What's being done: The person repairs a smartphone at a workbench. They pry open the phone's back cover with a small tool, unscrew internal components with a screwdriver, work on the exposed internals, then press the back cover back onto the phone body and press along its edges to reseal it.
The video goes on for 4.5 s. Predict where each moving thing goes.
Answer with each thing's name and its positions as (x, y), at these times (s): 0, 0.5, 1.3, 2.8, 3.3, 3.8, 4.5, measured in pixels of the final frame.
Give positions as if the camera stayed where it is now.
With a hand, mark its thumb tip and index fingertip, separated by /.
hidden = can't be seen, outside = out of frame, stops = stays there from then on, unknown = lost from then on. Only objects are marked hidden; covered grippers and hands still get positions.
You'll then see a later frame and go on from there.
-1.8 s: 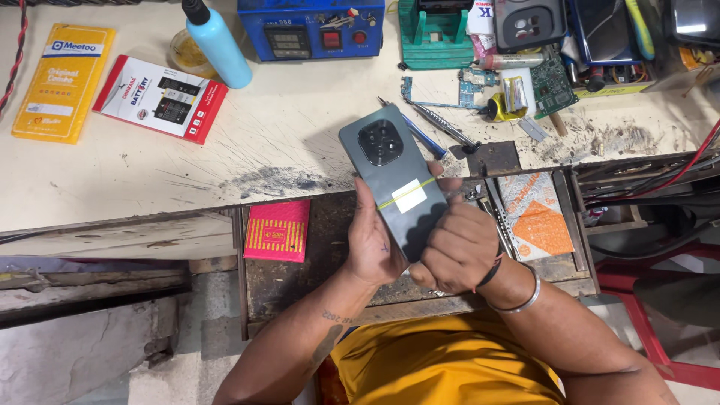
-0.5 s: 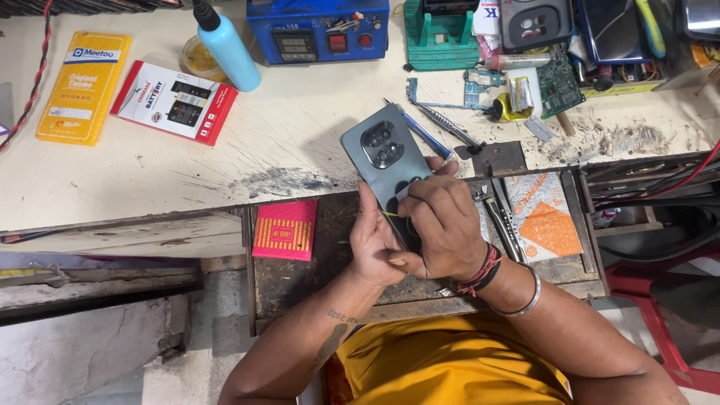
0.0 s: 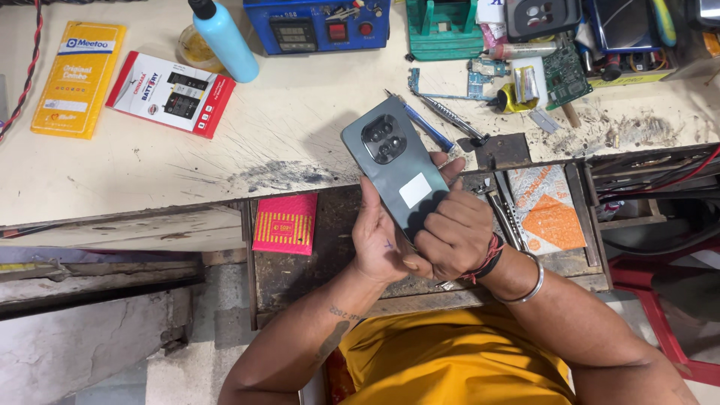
dark green smartphone with white sticker: (401, 173) (402, 178) (391, 168) (494, 207) (452, 229) stops
left hand: (357, 178)/(431, 150) (357, 178)/(433, 154) (344, 169)/(411, 137) (387, 202)/(483, 208) (424, 202)/(482, 221) (413, 195)/(480, 205) (414, 200)/(477, 206)
right hand: (396, 254)/(430, 238) (419, 260)/(455, 253) (422, 42)/(456, 34) (561, 167)/(549, 163) (470, 196)/(475, 172) (498, 199)/(513, 181) (495, 207)/(508, 185)

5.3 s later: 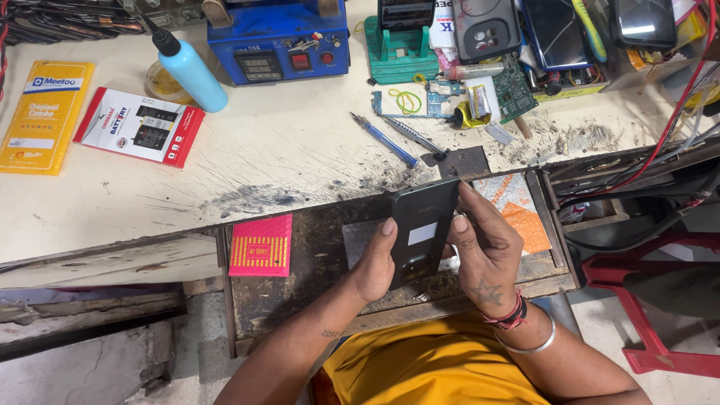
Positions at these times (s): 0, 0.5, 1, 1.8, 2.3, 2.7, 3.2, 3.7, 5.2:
left hand: (389, 218)/(441, 216) (386, 218)/(444, 220) (396, 224)/(444, 225) (382, 207)/(451, 221) (385, 207)/(454, 221) (388, 210)/(455, 220) (393, 215)/(455, 219) (391, 207)/(460, 220) (393, 217)/(442, 216)
right hand: (458, 221)/(461, 187) (470, 219)/(462, 187) (456, 232)/(446, 221) (470, 227)/(476, 191) (471, 231)/(477, 191) (473, 231)/(477, 184) (469, 229)/(477, 185) (473, 234)/(478, 186) (463, 232)/(462, 197)

